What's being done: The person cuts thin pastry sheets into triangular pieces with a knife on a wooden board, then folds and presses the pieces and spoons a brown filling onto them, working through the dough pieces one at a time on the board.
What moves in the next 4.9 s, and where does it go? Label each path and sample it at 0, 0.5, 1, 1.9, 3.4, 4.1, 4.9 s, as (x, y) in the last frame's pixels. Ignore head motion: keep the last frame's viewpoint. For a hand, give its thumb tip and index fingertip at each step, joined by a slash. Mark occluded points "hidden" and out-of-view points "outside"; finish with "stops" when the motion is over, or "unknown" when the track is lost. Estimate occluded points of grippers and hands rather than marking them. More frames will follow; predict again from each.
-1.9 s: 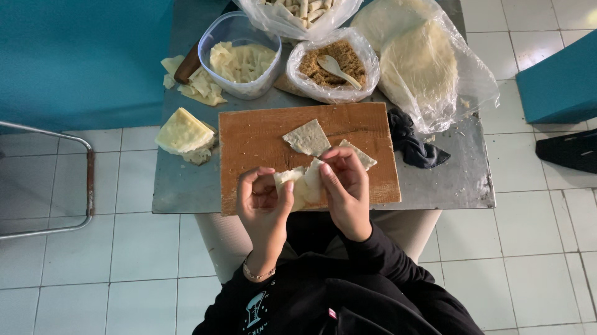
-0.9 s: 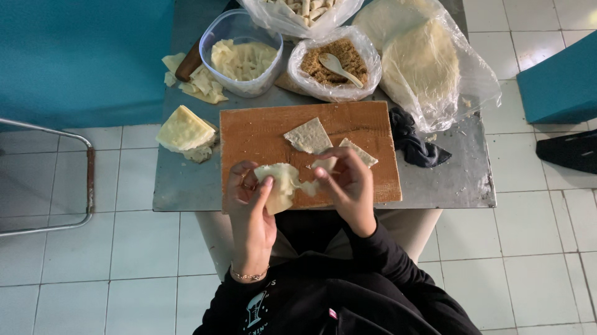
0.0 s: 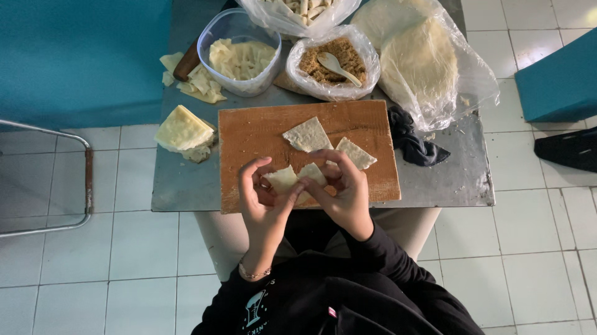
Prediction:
smooth quarter-circle pastry piece: (289, 179) (286, 187) (274, 174) (262, 176) (254, 177) (281, 162) (272, 157)
torn thin pastry piece: (312, 174) (329, 164) (312, 163) (258, 167) (248, 180) (224, 172) (278, 174)
left hand: (303, 188)/(269, 159) (292, 200)/(273, 165) (265, 180)/(252, 155) (251, 181)/(247, 172) (249, 185)/(244, 171) (210, 172)/(209, 160) (265, 177)/(268, 164)
right hand: (303, 182)/(312, 153) (327, 165)/(342, 142) (304, 169)/(311, 138) (284, 172)/(281, 166) (272, 184)/(265, 171) (300, 168)/(291, 160) (281, 190)/(285, 169)

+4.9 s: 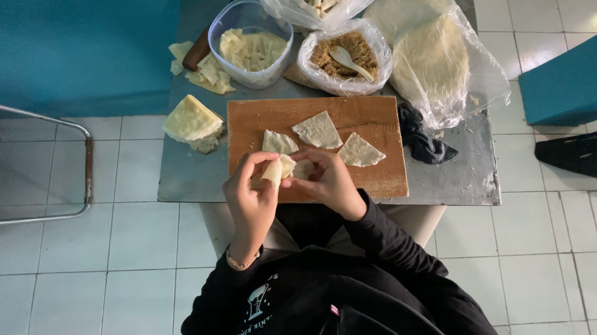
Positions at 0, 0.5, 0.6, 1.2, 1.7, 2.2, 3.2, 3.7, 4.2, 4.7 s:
torn thin pastry piece: (282, 168) (277, 170) (287, 173) (363, 163) (321, 167) (321, 165) (318, 186) (316, 173) (313, 178) (310, 184)
small twisted pastry scrap: hidden (242, 172) (237, 171) (264, 120) stops
left hand: (270, 171)/(273, 158) (255, 159)/(251, 154) (250, 157)/(246, 153) (254, 143)/(259, 120) (276, 179)/(284, 164) (293, 176)/(294, 156) (298, 188)/(298, 167) (299, 189)/(299, 169) (309, 216)/(329, 199) (296, 202)/(298, 191)
right hand: (285, 185)/(289, 163) (294, 183)/(295, 182) (297, 182)/(299, 182) (355, 166)/(359, 159) (337, 190)/(335, 164) (331, 178)/(331, 155) (323, 178)/(319, 169) (327, 176)/(324, 155) (330, 190)/(322, 166) (317, 193)/(311, 178)

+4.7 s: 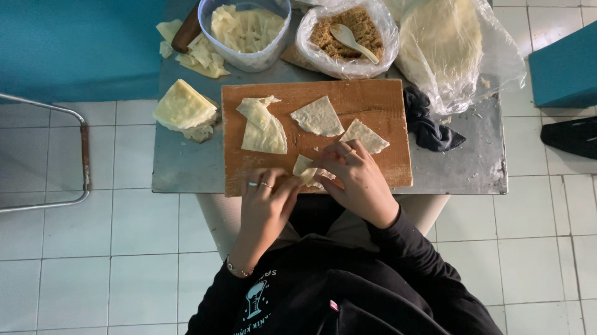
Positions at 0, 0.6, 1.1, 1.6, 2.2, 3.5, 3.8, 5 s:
small twisted pastry scrap: (257, 107) (257, 107) (257, 107) (258, 107) (260, 108) (272, 153) (203, 62) hidden
ragged pastry offcut: (202, 55) (202, 55) (202, 55) (202, 55) (202, 55) (202, 55) (199, 49) (187, 32)
left hand: (296, 189)/(298, 179) (283, 193)/(289, 182) (295, 200)/(301, 185) (261, 151)/(260, 137) (259, 113)/(253, 108) (264, 143)/(264, 140) (199, 56)/(193, 57) (178, 15)/(176, 17)
right hand: (318, 180)/(311, 165) (327, 195)/(322, 187) (327, 187)/(322, 175) (274, 107)/(265, 95) (272, 106)/(267, 96) (291, 153)/(284, 137) (291, 145)/(282, 120) (288, 130)/(283, 117)

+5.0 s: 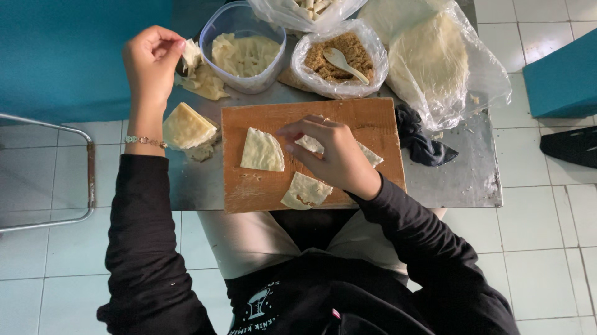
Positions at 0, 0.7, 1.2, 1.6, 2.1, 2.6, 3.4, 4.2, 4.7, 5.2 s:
white plastic spoon: (343, 64) (343, 64) (343, 64) (343, 64) (343, 64) (343, 64) (339, 65) (349, 65) (359, 79) (318, 143)
torn thin pastry piece: (306, 192) (306, 192) (306, 192) (314, 192) (313, 191) (236, 115) (214, 93) stops
bumpy triangular pastry piece: (311, 143) (311, 143) (311, 143) (311, 143) (311, 143) (311, 143) (311, 143) (316, 138) (300, 156) (301, 155)
ragged pastry offcut: (190, 56) (199, 63) (199, 70) stops
left hand: (182, 40)/(180, 42) (195, 48)/(195, 48) (273, 160)/(264, 149) (308, 213)/(307, 191) (299, 196)/(300, 185) (226, 115)/(234, 100) (262, 150)/(263, 141) (300, 138)/(293, 134) (286, 169)/(278, 157) (288, 179)/(286, 161)
right hand: (287, 147)/(282, 134) (204, 57)/(204, 46) (354, 63)/(354, 63) (365, 80)/(370, 79) (364, 73)/(365, 71) (363, 66)/(366, 62) (346, 85)/(361, 83) (368, 58)/(366, 56) (384, 80)/(380, 76) (339, 139)/(336, 135)

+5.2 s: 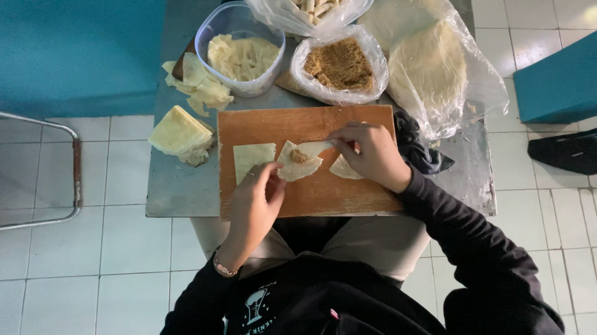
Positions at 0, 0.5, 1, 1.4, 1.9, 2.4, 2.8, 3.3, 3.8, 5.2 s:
white plastic spoon: (315, 148) (308, 151) (307, 153) (308, 153) (305, 154) (310, 153) (311, 151) (312, 152) (314, 150) (361, 169)
right hand: (335, 142)/(331, 138) (335, 152)/(322, 143) (334, 153)/(320, 144) (345, 157)/(324, 144) (340, 159)/(321, 146) (337, 154)/(324, 145) (337, 154)/(325, 144) (338, 156)/(324, 146) (342, 153)/(329, 143) (395, 184)/(381, 170)

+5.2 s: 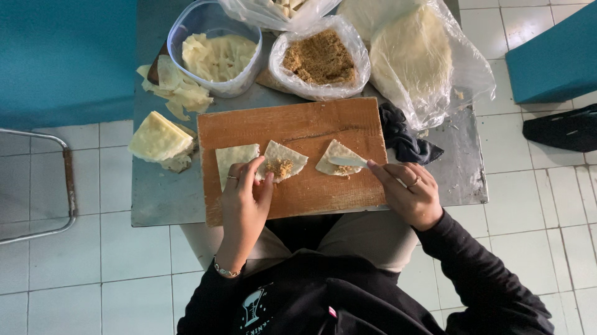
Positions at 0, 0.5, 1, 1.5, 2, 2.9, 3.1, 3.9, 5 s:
white plastic spoon: (353, 162) (372, 180) (367, 174) (370, 174) (368, 161) (341, 64) (359, 92) (353, 154) hidden
left hand: (270, 175)/(263, 157) (272, 177)/(266, 161) (272, 176)/(266, 160) (272, 178)/(267, 161) (270, 178)/(265, 162) (272, 175)/(266, 161) (272, 175)/(266, 160) (272, 174)/(265, 159) (277, 175)/(275, 160)
right hand: (389, 175)/(373, 162) (403, 183)/(393, 174) (398, 177)/(389, 170) (401, 177)/(392, 172) (402, 160)/(393, 153) (364, 58)/(363, 57) (384, 85)/(381, 80) (390, 164)/(370, 152) (252, 49)/(241, 38)

